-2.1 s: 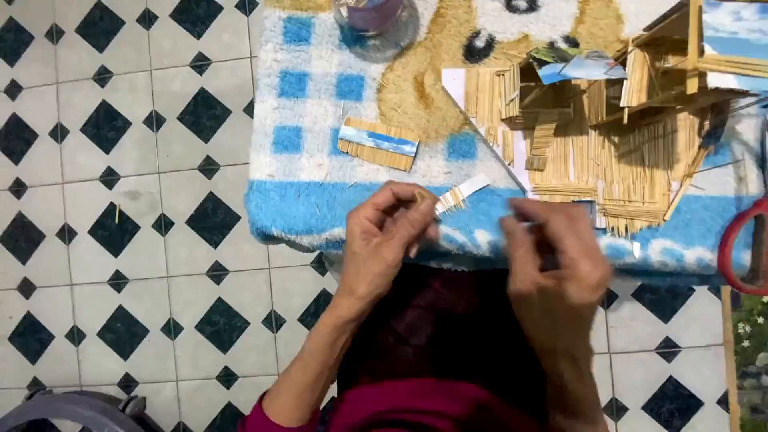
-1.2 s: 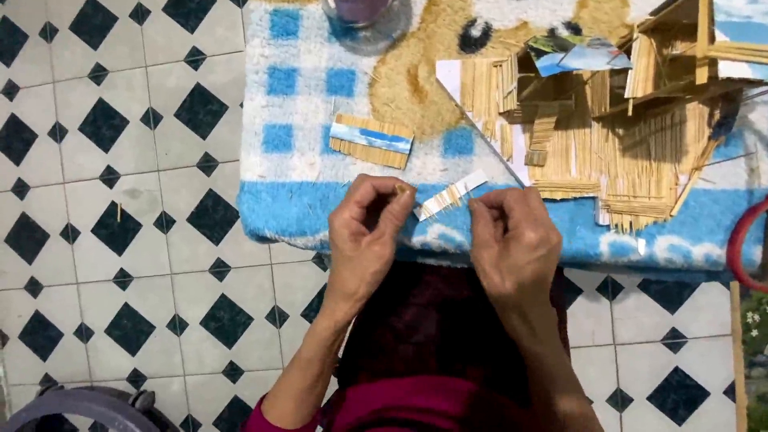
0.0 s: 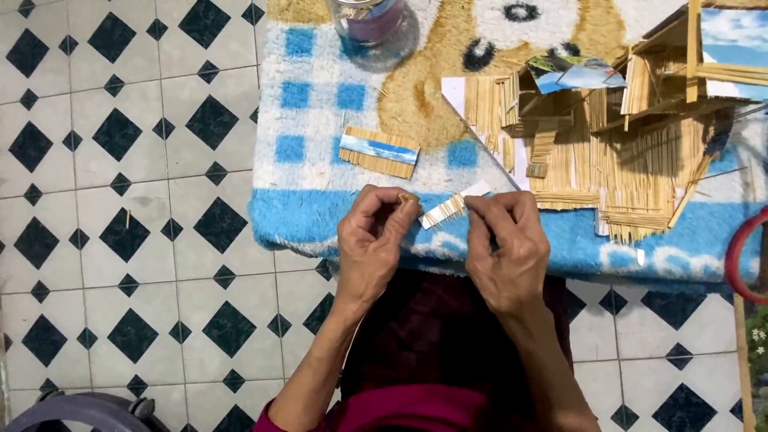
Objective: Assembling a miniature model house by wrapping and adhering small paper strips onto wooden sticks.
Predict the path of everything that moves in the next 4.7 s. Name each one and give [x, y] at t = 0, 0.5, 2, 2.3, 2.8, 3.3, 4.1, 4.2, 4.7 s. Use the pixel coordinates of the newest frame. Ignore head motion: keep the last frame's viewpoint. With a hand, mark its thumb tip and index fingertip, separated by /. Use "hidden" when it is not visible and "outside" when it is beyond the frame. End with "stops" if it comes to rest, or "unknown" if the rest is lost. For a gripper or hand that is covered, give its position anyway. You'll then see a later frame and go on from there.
right hand: [479, 208]/[466, 201] [477, 208]/[466, 202] [480, 224]/[472, 214] [473, 217]/[475, 206] [479, 216]/[475, 210] [493, 216]/[482, 214] [480, 213]/[462, 207] [481, 212]/[463, 208] [483, 213]/[472, 204]

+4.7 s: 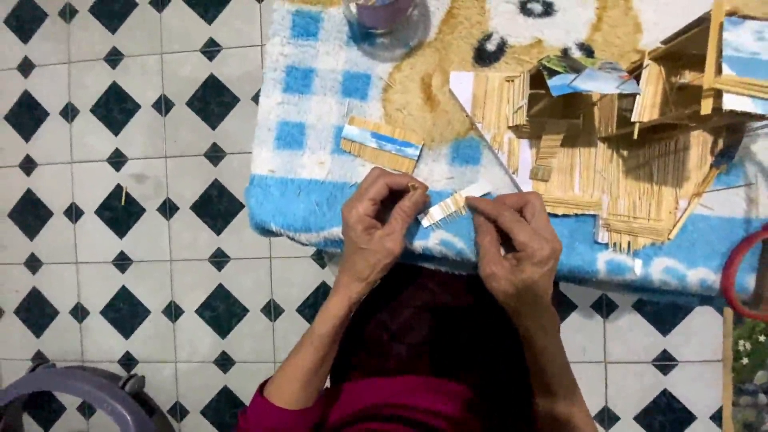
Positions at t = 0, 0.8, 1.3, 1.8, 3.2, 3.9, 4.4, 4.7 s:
right hand: [478, 211]/[468, 201] [429, 191]/[424, 188] [440, 196]/[437, 203] [482, 201]/[479, 205] [486, 210]/[464, 196] [485, 210]/[459, 196] [479, 204]/[466, 200] [477, 202]/[472, 199]

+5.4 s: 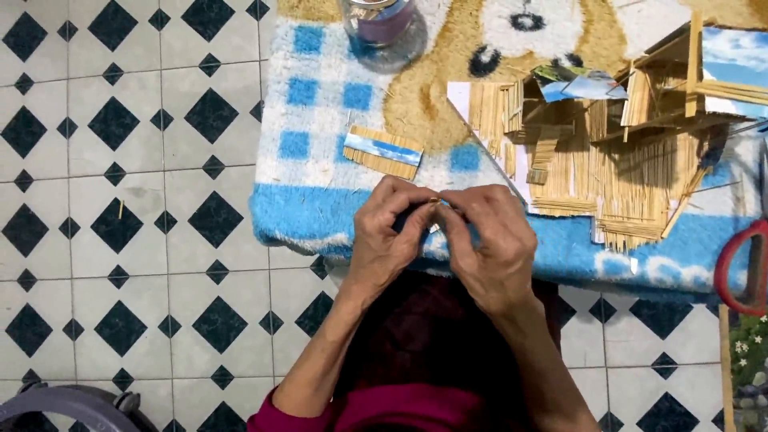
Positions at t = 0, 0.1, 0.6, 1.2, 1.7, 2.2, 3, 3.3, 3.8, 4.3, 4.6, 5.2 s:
right hand: [440, 202]/[439, 193] [443, 199]/[438, 193] [499, 208]/[492, 208] [480, 207]/[476, 208] [490, 212]/[482, 210] [475, 210]/[475, 210] [526, 241]/[533, 231] [494, 218]/[498, 209] [512, 203]/[507, 202] [540, 221]/[535, 219] [502, 232]/[503, 235] [478, 212]/[478, 217]

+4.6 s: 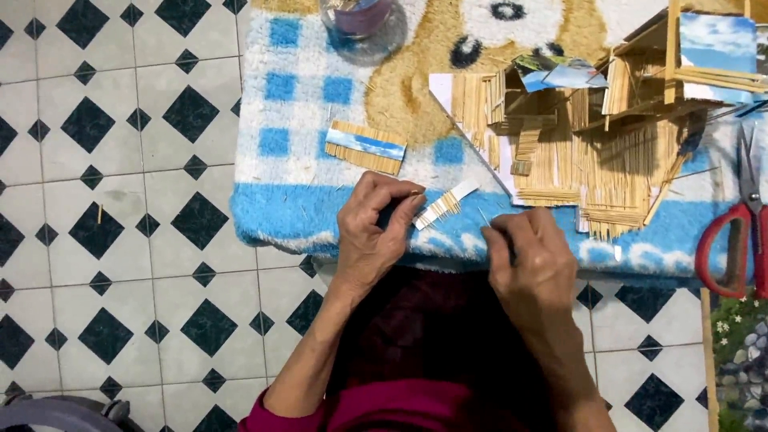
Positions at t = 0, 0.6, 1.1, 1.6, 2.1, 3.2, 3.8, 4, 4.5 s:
bunch of short wooden sticks: [418, 193] [414, 192] [414, 192] [415, 194] [409, 197] [412, 195] [413, 195] [415, 196] [444, 228]
thin short wooden stick: hidden hidden hidden hidden hidden [467, 195] [468, 200] [469, 204] [458, 231]
left hand: [421, 194]/[423, 189] [420, 193]/[419, 188] [419, 192]/[419, 186] [418, 193]/[420, 186] [420, 199]/[411, 165] [414, 198]/[406, 165] [417, 198]/[408, 165] [417, 200]/[413, 174] [448, 230]/[451, 229]
right hand: [491, 226]/[492, 229] [466, 207]/[467, 212] [464, 206]/[466, 211] [471, 211]/[468, 208] [422, 197]/[418, 187] [485, 203]/[479, 205] [480, 208]/[475, 209] [481, 213]/[484, 216] [469, 234]/[463, 238]

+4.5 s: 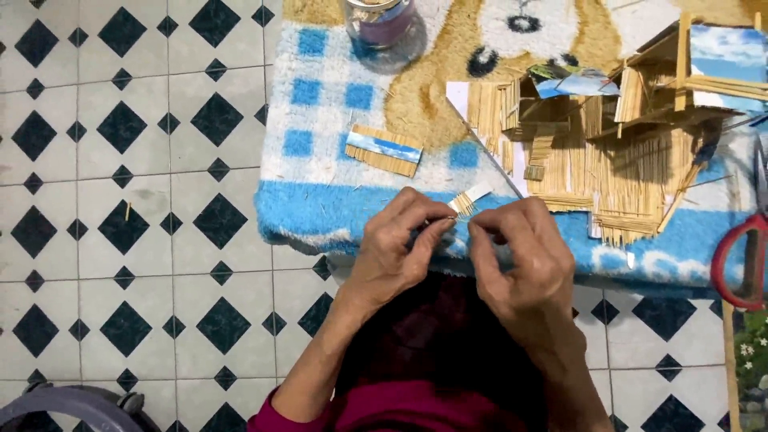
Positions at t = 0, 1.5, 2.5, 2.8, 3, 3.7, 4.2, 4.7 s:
bunch of short wooden sticks: [451, 217] [410, 185] [515, 257] [527, 267] [523, 266] [489, 265] stops
thin short wooden stick: [464, 220] [467, 193] hidden hidden hidden hidden hidden hidden
left hand: [456, 219]/[459, 218] [410, 187]/[413, 181] [501, 260]/[495, 222] [498, 262]/[507, 244] [428, 221]/[472, 206] [460, 210]/[490, 200] [462, 212]/[489, 202] [454, 208]/[486, 194]
right hand: [475, 223]/[469, 226] [477, 196]/[482, 201] [504, 260]/[499, 245] [542, 260]/[527, 263] [537, 250]/[523, 241] [497, 244]/[500, 214] stops

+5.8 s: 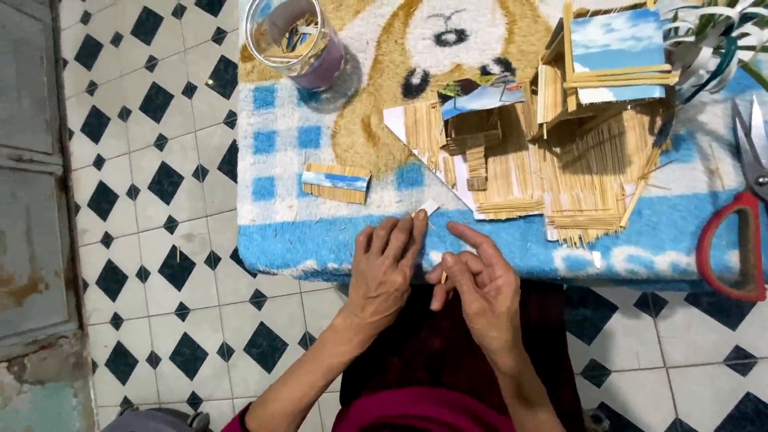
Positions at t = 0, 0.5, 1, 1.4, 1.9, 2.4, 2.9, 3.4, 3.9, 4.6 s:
bunch of short wooden sticks: [444, 277] [458, 348] [458, 352] [457, 346] [455, 329] [456, 326] stops
left hand: [408, 247]/[426, 215] [392, 266]/[426, 222] [389, 264]/[425, 229] [371, 262]/[404, 227] [391, 258]/[425, 231] [373, 258]/[409, 228] [375, 259]/[415, 233] [369, 261]/[409, 231] [401, 248]/[430, 216] [382, 260]/[418, 226]
right hand: [447, 255]/[448, 228] [459, 329]/[451, 297] [455, 339]/[446, 310] [453, 330]/[444, 306] [450, 314]/[446, 294] [455, 311]/[452, 292] [451, 306]/[450, 291] [453, 307]/[454, 308] [453, 300]/[470, 314] [454, 306]/[452, 294]

